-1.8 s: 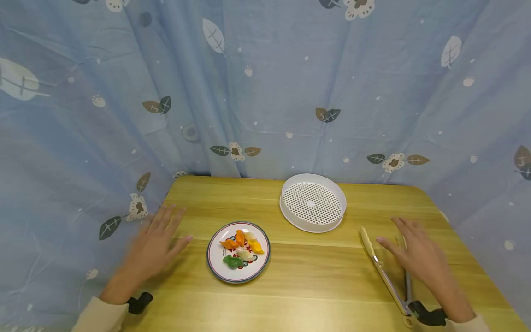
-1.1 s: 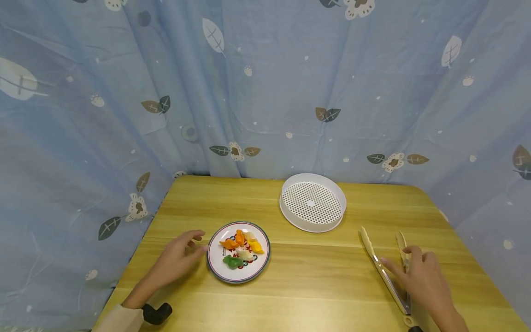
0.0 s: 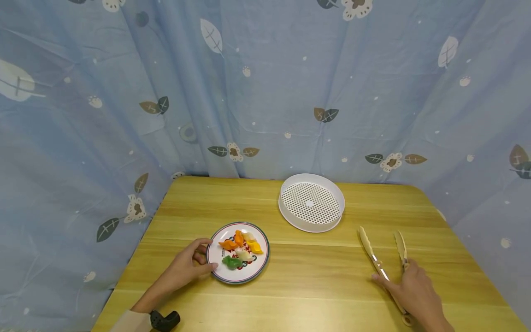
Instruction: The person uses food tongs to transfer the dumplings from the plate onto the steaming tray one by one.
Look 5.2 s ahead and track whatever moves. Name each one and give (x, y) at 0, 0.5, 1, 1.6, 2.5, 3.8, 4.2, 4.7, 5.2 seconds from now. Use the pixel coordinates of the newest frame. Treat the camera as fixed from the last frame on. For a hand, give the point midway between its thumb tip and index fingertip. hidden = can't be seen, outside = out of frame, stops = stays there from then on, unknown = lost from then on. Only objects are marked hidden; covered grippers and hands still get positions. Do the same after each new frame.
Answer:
metal food tongs with cream tips: (392, 270) (393, 271) (393, 266) (392, 254) (375, 245) (331, 240) (314, 246) (298, 253) (294, 256)
right hand: (392, 269) (387, 277) (390, 270) (389, 263) (373, 251) (331, 247) (315, 251) (301, 258) (294, 261)

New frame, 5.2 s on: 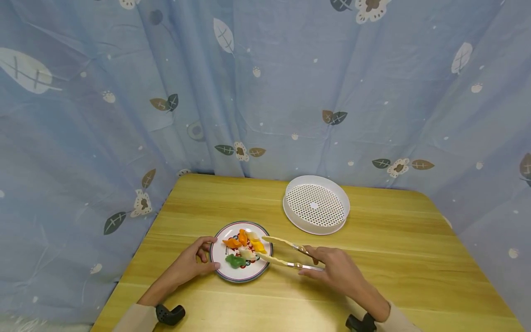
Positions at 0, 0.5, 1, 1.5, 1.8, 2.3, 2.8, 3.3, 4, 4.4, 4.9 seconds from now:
metal food tongs with cream tips: (299, 257) (294, 255) (292, 254) (295, 253) (298, 248) (300, 243) (310, 231) (321, 221) (336, 208) (342, 203) (341, 202)
yellow dumpling: (258, 246) (258, 246) (258, 247) (258, 242) (261, 236) (264, 227) (274, 212) (287, 201) (308, 189) (318, 186) (320, 187)
right hand: (298, 262) (295, 259) (293, 261) (295, 258) (298, 255) (302, 251) (312, 234) (322, 224) (337, 212) (343, 207) (343, 206)

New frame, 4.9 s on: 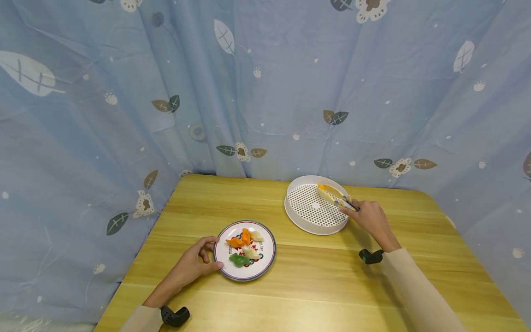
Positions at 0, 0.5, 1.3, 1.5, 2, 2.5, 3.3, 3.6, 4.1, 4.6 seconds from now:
metal food tongs with cream tips: (343, 202) (343, 200) (323, 213) (320, 216) (301, 231) (295, 246) (289, 246) (289, 245) (290, 243) (295, 237)
white dumpling: (256, 236) (256, 236) (256, 236) (256, 236) (256, 236) (256, 236) (256, 236) (257, 237) (258, 232) (263, 224)
right hand: (345, 205) (345, 203) (325, 217) (320, 222) (303, 237) (295, 251) (289, 250) (288, 248) (290, 247) (296, 241)

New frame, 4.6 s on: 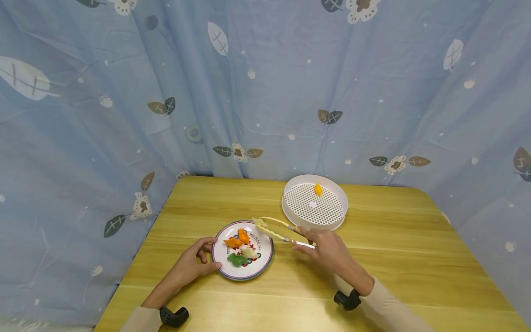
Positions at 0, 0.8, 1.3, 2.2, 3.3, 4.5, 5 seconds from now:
metal food tongs with cream tips: (292, 235) (306, 220) (320, 212) (329, 201) (326, 199) (298, 231) (291, 248)
white dumpling: (260, 223) (277, 204) (293, 194) (309, 188) stops
right hand: (293, 240) (309, 224) (321, 215) (331, 204) (328, 202) (300, 238) (293, 253)

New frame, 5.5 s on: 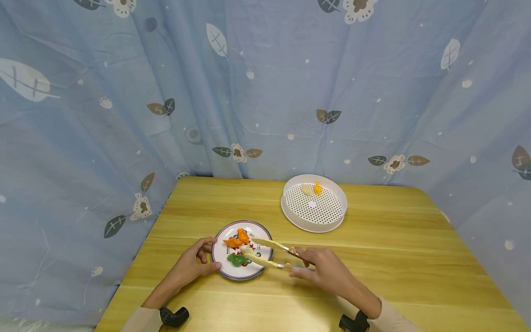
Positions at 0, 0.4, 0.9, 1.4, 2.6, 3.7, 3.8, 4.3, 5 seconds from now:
metal food tongs with cream tips: (288, 258) (287, 260) (286, 260) (283, 260) (299, 239) (319, 212) (320, 212) (322, 205) (320, 202)
white dumpling: (248, 252) (248, 252) (248, 251) (247, 250) (265, 225) (292, 195) (294, 195) (299, 190) (299, 191)
right hand: (289, 262) (288, 263) (287, 267) (283, 264) (298, 244) (320, 216) (321, 215) (322, 208) (321, 206)

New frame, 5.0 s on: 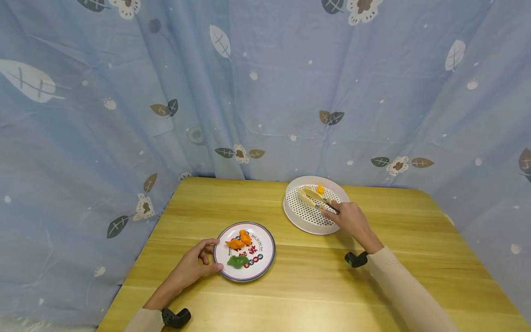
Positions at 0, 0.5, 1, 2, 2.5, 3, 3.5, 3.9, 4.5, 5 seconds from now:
metal food tongs with cream tips: (323, 204) (323, 204) (321, 208) (298, 231) (290, 248) (283, 262) (279, 266) stops
right hand: (324, 207) (323, 206) (320, 211) (299, 238) (291, 252) (284, 267) (280, 273) (275, 270) (274, 271) (280, 272)

